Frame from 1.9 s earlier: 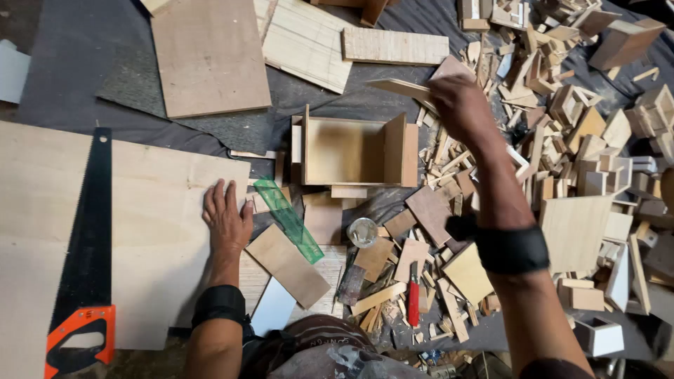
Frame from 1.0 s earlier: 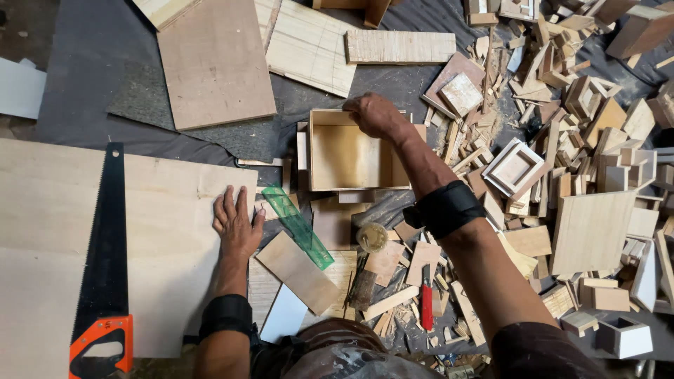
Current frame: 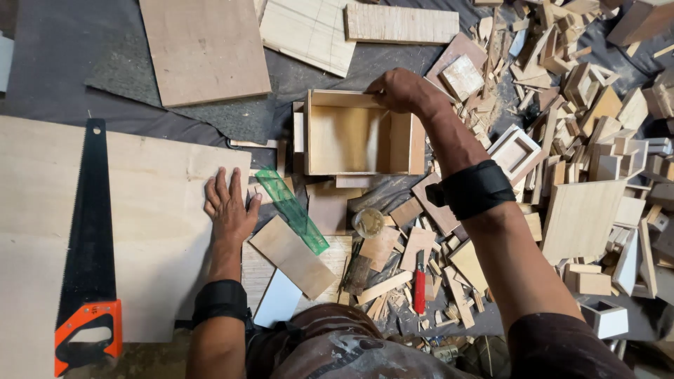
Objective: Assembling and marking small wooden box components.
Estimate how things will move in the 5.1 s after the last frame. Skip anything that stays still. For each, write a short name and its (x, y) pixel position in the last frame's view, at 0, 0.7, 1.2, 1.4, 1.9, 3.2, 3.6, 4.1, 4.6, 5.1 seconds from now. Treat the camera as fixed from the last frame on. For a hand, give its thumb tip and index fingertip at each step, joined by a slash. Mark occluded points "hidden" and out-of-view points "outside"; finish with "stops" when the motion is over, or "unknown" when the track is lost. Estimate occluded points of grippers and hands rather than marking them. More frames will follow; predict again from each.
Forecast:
thin rectangular plywood panel: (349, 99) (351, 89) (349, 96) (348, 97) (349, 97) (349, 99) (348, 98) (361, 73) (364, 89) (371, 91)
right hand: (373, 97)/(368, 93) (379, 84)/(375, 78) (377, 94)/(372, 86) (375, 94)/(371, 86) (372, 97)/(367, 89) (381, 99)/(375, 90) (379, 100)/(373, 92) (393, 69)/(393, 58) (362, 80)/(360, 74) (363, 88)/(361, 78)

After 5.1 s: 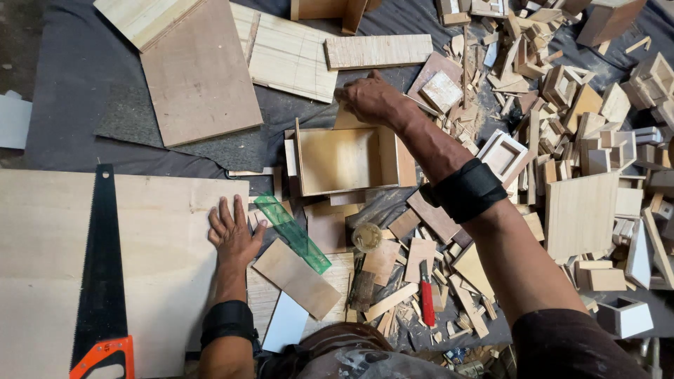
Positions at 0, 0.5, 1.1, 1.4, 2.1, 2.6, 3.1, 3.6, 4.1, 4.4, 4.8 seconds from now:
thin rectangular plywood panel: (354, 112) (357, 114) (351, 114) (332, 116) (325, 115) (351, 85) (349, 99) (359, 88) (348, 108) (347, 114) (345, 120)
left hand: (265, 224)/(237, 197) (266, 225)/(237, 197) (266, 224)/(237, 197) (267, 224)/(236, 197) (267, 224)/(238, 197) (267, 223)/(237, 197) (267, 224)/(237, 197) (245, 197)/(235, 192) (262, 133)/(274, 135) (264, 131)/(282, 135) (272, 127)/(290, 137)
right hand: (345, 110)/(343, 101) (363, 114)/(356, 102) (361, 111)/(362, 105) (345, 113)/(344, 105) (331, 114)/(334, 106) (378, 87)/(366, 58) (382, 88)/(384, 84) (403, 89)/(403, 91) (388, 104)/(386, 102) (386, 109)/(384, 109) (386, 115)/(376, 110)

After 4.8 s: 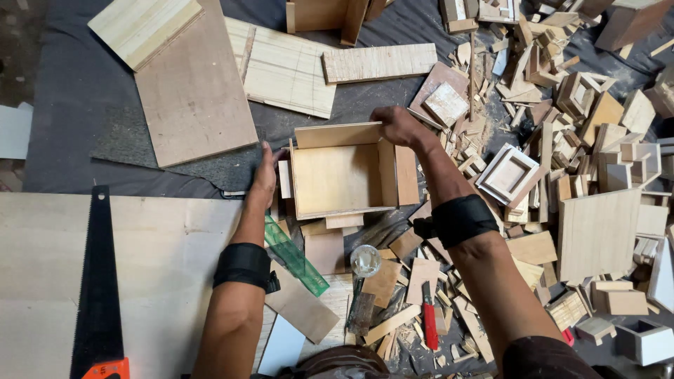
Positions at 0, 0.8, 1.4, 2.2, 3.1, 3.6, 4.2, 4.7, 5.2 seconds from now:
thin rectangular plywood panel: (338, 135) (333, 139) (333, 139) (365, 162) (211, 336) (200, 335) (203, 329) (203, 329) (186, 336)
left hand: (264, 144)/(284, 150) (267, 141)/(287, 148) (233, 161)/(253, 157) (245, 315)/(216, 287) (197, 364)/(200, 341) (181, 360)/(167, 338) outside/(189, 343) outside/(184, 349) outside/(185, 366)
right hand: (380, 130)/(370, 124) (372, 137)/(366, 133) (369, 144)/(366, 135) (394, 188)/(398, 164) (237, 347)/(242, 331) (236, 366)/(243, 363) outside (224, 374)/(232, 366) outside

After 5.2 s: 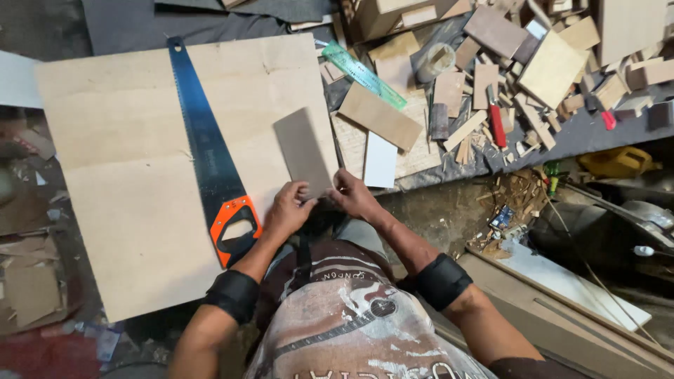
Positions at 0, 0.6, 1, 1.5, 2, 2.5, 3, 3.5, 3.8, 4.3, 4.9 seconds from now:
thin rectangular plywood panel: (303, 154) outside outside outside outside outside outside outside outside outside outside
left hand: (315, 200)/(307, 185) outside outside outside outside outside outside outside outside outside outside
right hand: (327, 189)/(338, 188) outside outside outside outside outside outside outside outside outside outside

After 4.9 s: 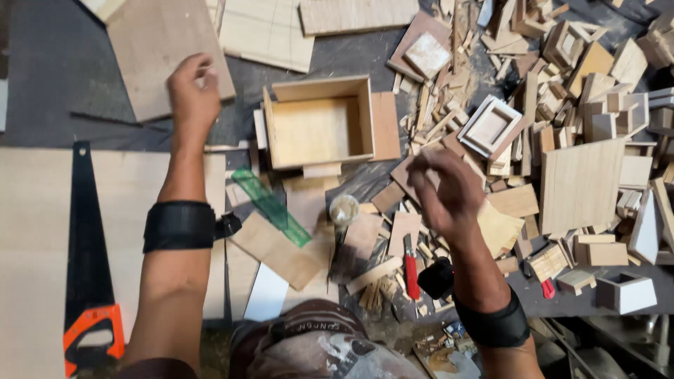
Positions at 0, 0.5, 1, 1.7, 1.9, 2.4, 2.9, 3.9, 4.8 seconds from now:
thin rectangular plywood panel: (320, 88) (320, 88) (320, 88) (320, 88) (320, 88) (320, 88) (313, 90) (306, 127) (309, 131)
left hand: (212, 70)/(208, 56) (204, 260)/(186, 236) (207, 272)/(190, 241) (207, 276)/(189, 243) (209, 275)/(190, 243) (228, 258)/(192, 225) (220, 249)/(193, 227) stops
right hand: (418, 175)/(424, 158) outside outside outside (339, 330)/(345, 337) (413, 179)/(420, 176) (332, 83)/(326, 80) (330, 130)/(326, 119) (338, 134)/(336, 117)

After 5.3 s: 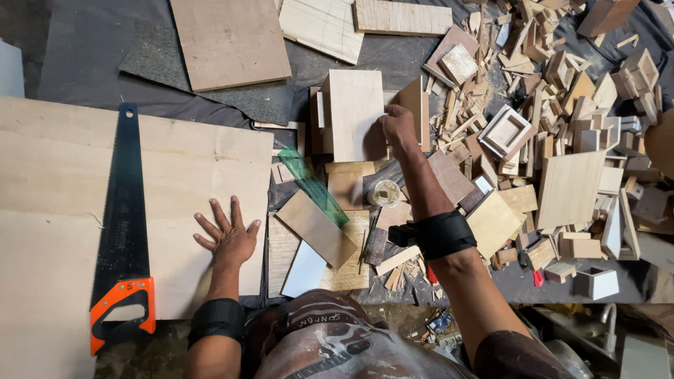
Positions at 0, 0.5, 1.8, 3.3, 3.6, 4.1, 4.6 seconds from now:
thin rectangular plywood panel: (356, 116) (356, 117) (381, 122) (406, 90) (383, 124) (340, 135) (404, 105)
left hand: (259, 222)/(234, 198) (259, 223)/(233, 198) (259, 221)/(234, 197) (261, 220)/(235, 195) (309, 175)/(308, 175) (321, 158)/(324, 153) (350, 157)/(347, 146)
right hand: (381, 117)/(380, 109) (399, 118)/(404, 111) (387, 98)/(379, 93) (434, 80)/(426, 84) (410, 122)/(403, 126) (369, 166)/(370, 163) (409, 148)/(407, 148)

